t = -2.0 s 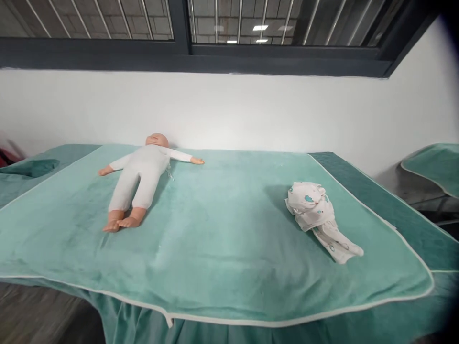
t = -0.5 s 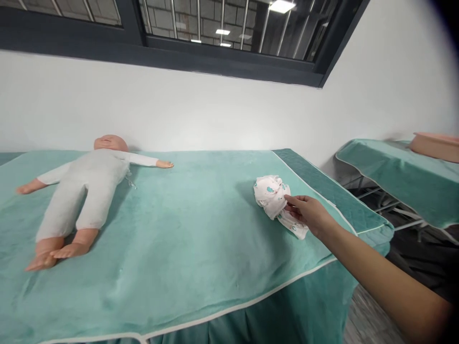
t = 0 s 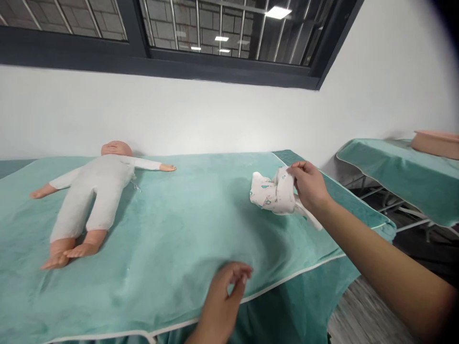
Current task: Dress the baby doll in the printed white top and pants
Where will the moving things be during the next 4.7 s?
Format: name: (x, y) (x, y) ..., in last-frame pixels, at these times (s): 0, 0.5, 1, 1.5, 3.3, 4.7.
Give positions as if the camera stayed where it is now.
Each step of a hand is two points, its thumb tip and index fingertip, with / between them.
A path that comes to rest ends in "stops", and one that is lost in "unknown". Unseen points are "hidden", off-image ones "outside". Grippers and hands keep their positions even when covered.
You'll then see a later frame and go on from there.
printed white baby top: (268, 194) (268, 176) (232, 207) (203, 213) (198, 222) (210, 217)
printed white baby pants: (293, 201) (285, 137) (189, 175) (263, 182) (285, 210) (285, 210)
left hand: (244, 272)/(251, 272) (220, 215)/(223, 207) (218, 223)/(214, 203) (217, 224)/(217, 208) unknown
right hand: (287, 170)/(293, 168) (311, 126)/(311, 122) (177, 182)/(161, 180) (258, 193)/(251, 187) (221, 183)/(225, 179) (215, 193)/(216, 184)

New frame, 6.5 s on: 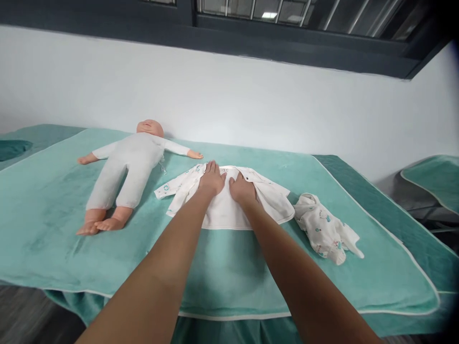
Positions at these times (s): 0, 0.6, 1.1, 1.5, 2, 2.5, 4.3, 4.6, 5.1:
printed white baby top: (227, 199) (226, 197) (230, 199) (234, 199) (233, 200) (233, 200) (230, 202) (221, 204) (218, 205)
left hand: (224, 173)/(216, 164) (228, 186)/(220, 177) (220, 195)/(219, 185) (220, 194)/(222, 187) (220, 194)/(221, 187) (220, 194)/(222, 188) (220, 199)/(226, 202) (187, 215)/(185, 207) (167, 210)/(166, 203)
right hand: (232, 178)/(240, 173) (231, 186)/(240, 177) (234, 238)/(231, 217) (288, 191)/(289, 190) (288, 179)/(290, 173) (296, 178)/(298, 169) (207, 178)/(203, 165) (207, 178)/(203, 166) (204, 178)/(199, 173)

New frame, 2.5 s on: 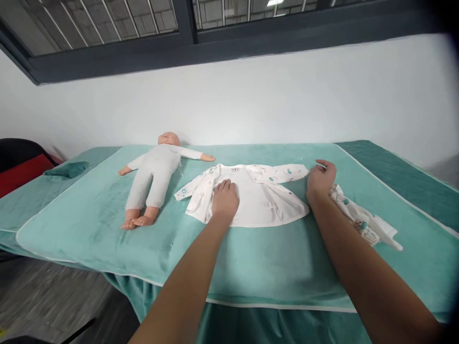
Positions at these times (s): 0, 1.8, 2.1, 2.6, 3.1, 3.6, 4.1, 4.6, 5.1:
printed white baby top: (245, 196) (242, 199) (233, 201) (231, 202) (233, 202) (231, 202) (235, 200) (243, 197) (235, 197)
left hand: (232, 191)/(234, 186) (232, 196)/(237, 199) (202, 211)/(200, 205) (185, 207)/(183, 202) (187, 203)/(184, 190) (174, 188)/(178, 175) (193, 207)/(198, 202) (195, 214)/(200, 214) (196, 215)/(201, 212)
right hand: (311, 169)/(313, 160) (219, 177)/(215, 165) (219, 177)/(215, 167) (216, 178)/(211, 174) (217, 178)/(212, 175) (218, 179)/(210, 178) (213, 184)/(213, 175) (210, 198)/(211, 186) (215, 227)/(211, 221)

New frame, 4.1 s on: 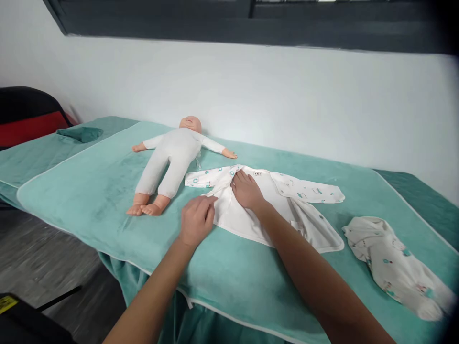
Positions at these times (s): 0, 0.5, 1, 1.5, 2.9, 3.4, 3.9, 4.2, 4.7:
printed white baby top: (257, 207) (266, 205) (259, 204) (259, 204) (253, 207) stops
left hand: (210, 205)/(218, 201) (211, 214)/(216, 214) (212, 215)/(218, 213) (209, 213)/(215, 210) (216, 204)/(220, 188) (213, 203)/(217, 190) (213, 201)/(217, 193) (215, 201)/(219, 193) (225, 213)/(231, 202)
right hand: (232, 183)/(233, 172) (229, 198)/(230, 185) (232, 235)/(227, 225) (238, 231)/(230, 222) (235, 173)/(238, 167) (235, 183)/(228, 170) (233, 179)/(231, 169) (232, 185)/(224, 173) (236, 186)/(228, 173)

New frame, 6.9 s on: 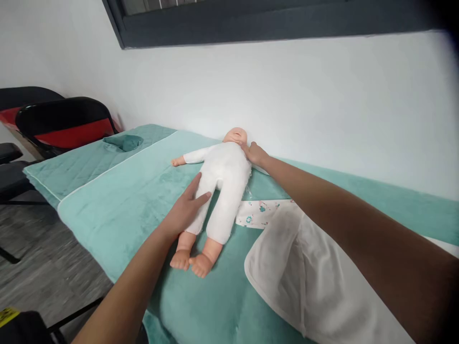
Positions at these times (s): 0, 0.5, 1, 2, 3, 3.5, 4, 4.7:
baby doll: (226, 169) (274, 177) outside (449, 290) (402, 264) (396, 260) (395, 255) (375, 261)
printed white baby top: (316, 272) (316, 272) (316, 272) (295, 257) (293, 260) (286, 243) (292, 247) (343, 279)
left hand: (210, 192)/(205, 174) (267, 194)/(263, 178) outside/(401, 257) (305, 220)/(298, 211) (323, 224)/(321, 223) (295, 211)/(288, 208) (311, 211)/(305, 211) outside
right hand: (239, 142)/(247, 147) (280, 137)/(276, 141) unknown

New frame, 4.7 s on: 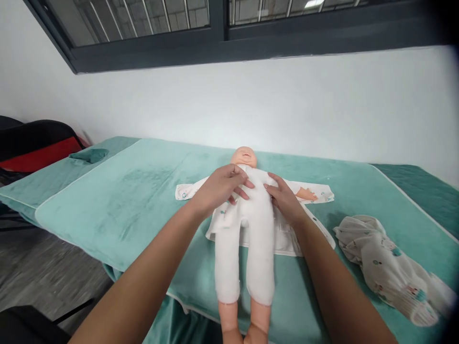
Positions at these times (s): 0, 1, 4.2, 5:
printed white baby top: (224, 212) (227, 201) (258, 201) (244, 202)
left hand: (246, 174)/(245, 181) (186, 186)/(185, 176) (249, 163)/(252, 163) (218, 183)/(220, 181)
right hand: (265, 184)/(266, 174) (264, 186)/(267, 172) (278, 198)/(267, 180) (274, 181)/(272, 190)

